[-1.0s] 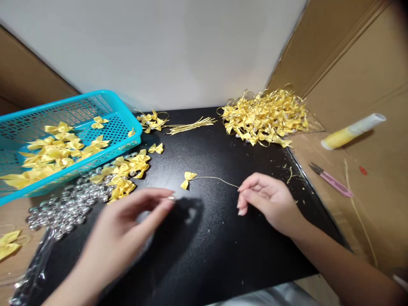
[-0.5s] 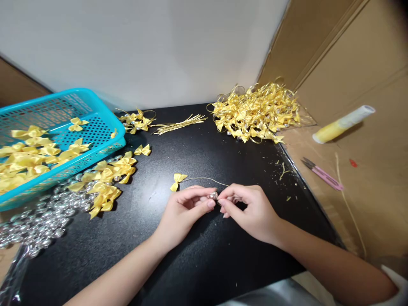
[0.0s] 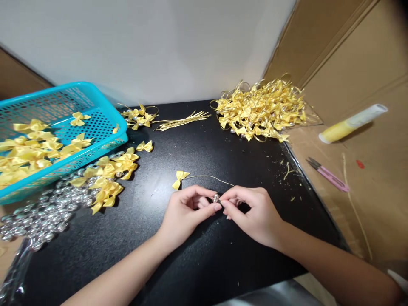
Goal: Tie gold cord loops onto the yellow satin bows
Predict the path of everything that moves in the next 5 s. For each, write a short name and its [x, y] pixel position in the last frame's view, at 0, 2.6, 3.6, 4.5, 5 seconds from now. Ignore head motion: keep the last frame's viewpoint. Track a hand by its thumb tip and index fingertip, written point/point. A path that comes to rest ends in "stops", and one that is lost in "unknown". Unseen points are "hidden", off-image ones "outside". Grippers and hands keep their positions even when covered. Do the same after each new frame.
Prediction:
yellow satin bow: [180, 178] [225, 193] [225, 191] [219, 181] [220, 182]
small silver bell: [216, 198] [221, 194] [219, 187] hidden hidden
needle with gold thread: [210, 177] [208, 191] [275, 172] [256, 181] [244, 184]
left hand: [221, 208]/[216, 199] [236, 138]/[232, 145] [220, 209]/[226, 207] [213, 183]/[216, 184] [215, 178]/[215, 179]
right hand: [223, 202]/[221, 206] [241, 184]/[235, 164] [372, 123]/[384, 124] [283, 148]/[280, 146] [232, 183]/[231, 187]

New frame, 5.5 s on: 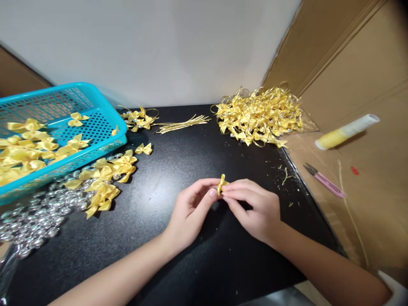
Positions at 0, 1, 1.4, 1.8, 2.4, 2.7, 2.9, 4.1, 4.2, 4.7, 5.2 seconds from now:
yellow satin bow: [221, 184] [223, 190] [224, 191] [223, 192] [224, 193] [224, 193] [224, 193] [222, 192] [222, 192] [224, 194] [224, 190]
needle with gold thread: [225, 192] [232, 196] [221, 189] [221, 190] [221, 191] hidden hidden [227, 203] [240, 204] [238, 206] [236, 208]
left hand: [218, 191]/[224, 185] [221, 194]/[219, 188] [223, 197]/[220, 199] [221, 199]/[217, 202] [221, 199]/[217, 203] [218, 201]/[218, 206] [218, 202]/[217, 207] [214, 198]/[215, 202] [214, 198]/[215, 201] [217, 198]/[221, 203] [220, 194]/[224, 201]
right hand: [227, 194]/[222, 200] [233, 195]/[243, 211] [230, 197]/[237, 211] [230, 198]/[238, 213] [230, 198]/[233, 212] [228, 197]/[229, 212] [228, 198]/[225, 210] [221, 205]/[226, 194] [221, 201]/[221, 190] [221, 194]/[218, 196] [227, 190]/[228, 191]

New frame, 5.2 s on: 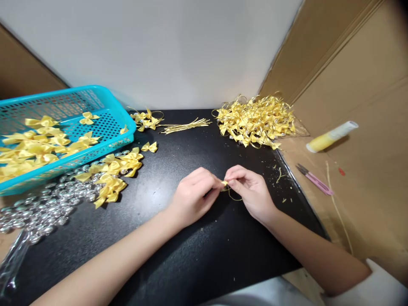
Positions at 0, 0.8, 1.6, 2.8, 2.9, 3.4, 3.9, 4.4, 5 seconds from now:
yellow satin bow: [224, 183] [225, 183] [218, 188] [207, 182] [208, 183] [200, 183] [215, 212] [228, 238] [228, 241]
small silver bell: hidden [221, 188] [218, 192] [205, 182] [205, 182] [199, 181] hidden hidden hidden
needle with gold thread: [235, 198] [241, 174] [283, 159] [252, 164] [252, 164] [248, 163] [250, 177] [221, 173] [207, 176]
left hand: [221, 186]/[224, 192] [216, 184]/[219, 192] [217, 188]/[222, 190] [206, 179]/[211, 177] [206, 177]/[212, 178] [205, 175]/[207, 181] [225, 228]/[221, 230] [229, 245]/[220, 232] [236, 254]/[227, 234]
right hand: [227, 182]/[228, 184] [270, 149]/[269, 155] outside/[386, 125] [303, 130]/[309, 133] [302, 129]/[307, 133] [301, 127]/[306, 136] [288, 116]/[290, 117] [206, 133]/[203, 137] [191, 127]/[189, 129]

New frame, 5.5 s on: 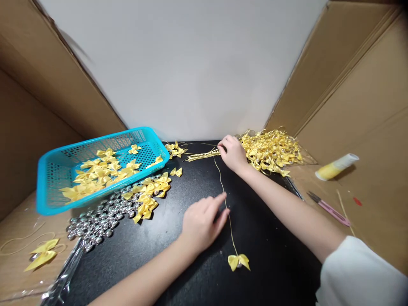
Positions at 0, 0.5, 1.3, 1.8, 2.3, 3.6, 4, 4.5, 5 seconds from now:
short gold cord: [201, 144] [224, 198] [225, 212] [224, 217] [229, 223] [231, 227] [231, 225] [234, 223] [237, 225]
left hand: [225, 209]/[225, 196] [215, 201]/[208, 216] [220, 210]/[222, 204] [220, 206]/[220, 200] [227, 216]/[229, 214] [231, 222]/[232, 226] [228, 220]/[231, 223] stops
right hand: [220, 146]/[217, 149] [239, 201]/[237, 208] [229, 218]/[237, 218] [229, 222]/[228, 220] [233, 216]/[236, 216] [233, 218]/[236, 219] [232, 218]/[235, 218] [233, 217]/[230, 218] [235, 216]/[232, 216]

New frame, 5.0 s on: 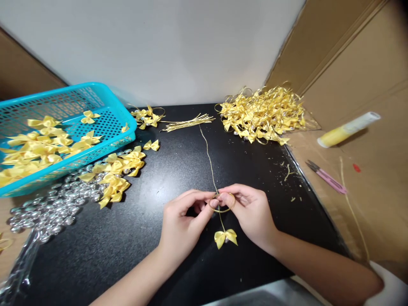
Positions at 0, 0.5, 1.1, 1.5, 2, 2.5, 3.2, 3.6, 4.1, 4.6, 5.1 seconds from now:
yellow satin bow: [226, 237] [226, 237] [225, 234] [220, 212] [217, 201] [220, 196] [218, 198] [218, 197] [218, 195] [215, 206] [215, 199]
needle with gold thread: [212, 170] [212, 170] [212, 170] [212, 170] [212, 170] [212, 170] [212, 170] [212, 170] [212, 170] [212, 170] [198, 163]
short gold cord: [224, 204] [219, 204] [226, 198] [224, 201] [225, 209] [228, 207] [227, 206] [224, 206] [219, 208] [221, 217] [217, 211]
left hand: [216, 201]/[218, 200] [212, 200]/[215, 203] [217, 233]/[219, 234] [214, 212]/[215, 218] [221, 210]/[216, 206] [214, 205]/[218, 206] [221, 210]/[217, 203] [221, 206]/[215, 196] [214, 204]/[211, 195] [213, 208]/[218, 201] [214, 206]/[211, 200]
right hand: [221, 195]/[218, 194] [218, 199]/[218, 200] [224, 195]/[227, 195] [223, 199]/[224, 200] [222, 202]/[222, 207] [224, 197]/[225, 201] [225, 197]/[225, 202] [223, 199]/[222, 203] [227, 199]/[226, 198] [217, 207]/[218, 208] [228, 195]/[231, 205]

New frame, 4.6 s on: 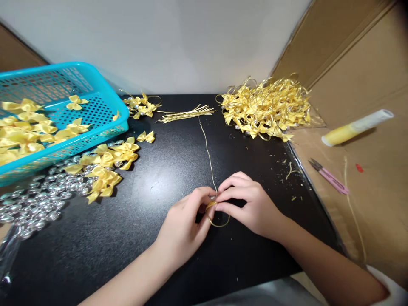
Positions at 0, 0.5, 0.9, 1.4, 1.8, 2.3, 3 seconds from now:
yellow satin bow: [212, 204] [213, 197] [215, 200] [210, 192] [214, 198] stops
needle with gold thread: [208, 154] [196, 158] [198, 161] [236, 186] [210, 180] [244, 203] [238, 202]
short gold cord: [219, 216] [214, 210] [216, 212] [208, 198] [212, 209] [212, 208] [215, 213]
left hand: [211, 206]/[216, 199] [212, 203]/[209, 197] [213, 205]/[207, 203] [207, 194]/[198, 193] [211, 202]/[204, 202] [210, 202]/[202, 203] [208, 204]/[206, 207]
right hand: [215, 205]/[215, 206] [227, 194]/[230, 204] [219, 198]/[222, 207] [257, 161]/[257, 166] [221, 200]/[222, 200] [283, 154]/[286, 173] [229, 189]/[231, 195]

